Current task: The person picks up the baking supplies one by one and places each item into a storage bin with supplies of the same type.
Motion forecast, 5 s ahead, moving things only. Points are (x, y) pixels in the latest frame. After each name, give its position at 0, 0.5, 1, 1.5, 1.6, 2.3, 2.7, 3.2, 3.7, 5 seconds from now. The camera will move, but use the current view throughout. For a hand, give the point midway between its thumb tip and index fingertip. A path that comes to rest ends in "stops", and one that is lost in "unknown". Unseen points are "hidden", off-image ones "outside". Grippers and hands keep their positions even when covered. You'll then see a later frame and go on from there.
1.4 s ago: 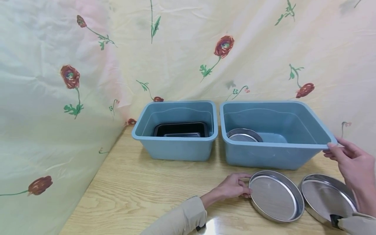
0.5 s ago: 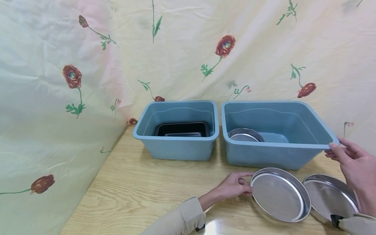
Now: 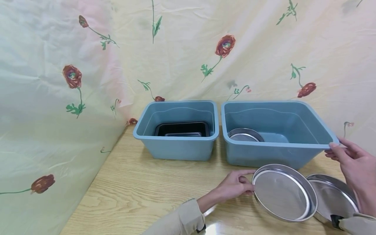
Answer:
round metal mesh sieve: (284, 193) (286, 193) (285, 187) (285, 184) (285, 184) (287, 182) (287, 179) (286, 172) (290, 169) (269, 126)
left hand: (263, 180) (264, 179) (262, 174) (261, 172) (262, 172) (263, 168) (262, 166) (262, 160) (263, 156) (249, 124)

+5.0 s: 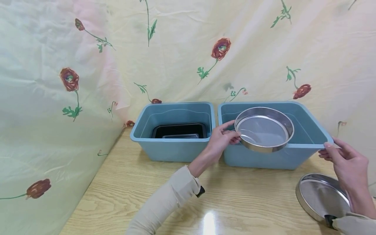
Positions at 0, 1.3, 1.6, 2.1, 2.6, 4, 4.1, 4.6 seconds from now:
round metal mesh sieve: (264, 129) (246, 135) stops
left hand: (245, 127) (238, 118) (245, 121) (264, 144) (285, 176) (310, 193) stops

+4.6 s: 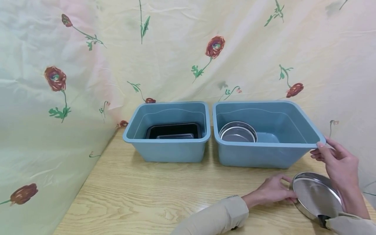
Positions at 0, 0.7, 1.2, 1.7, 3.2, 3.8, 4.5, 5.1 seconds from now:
round metal mesh sieve: (317, 197) (317, 197) (317, 198) (314, 196) (301, 189) (300, 191) (305, 189) (304, 190)
left hand: (303, 190) (305, 190) (302, 190) (298, 185) (279, 177) (278, 179) (280, 176) (278, 176)

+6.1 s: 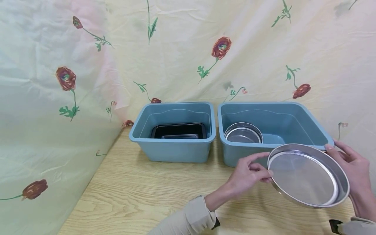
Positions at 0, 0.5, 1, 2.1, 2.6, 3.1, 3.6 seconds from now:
round metal mesh sieve: (308, 176) (305, 165) (297, 150) (271, 125) (263, 121) (253, 122) (246, 131)
left hand: (279, 164) (276, 156) (269, 144) (251, 124) (246, 119) stops

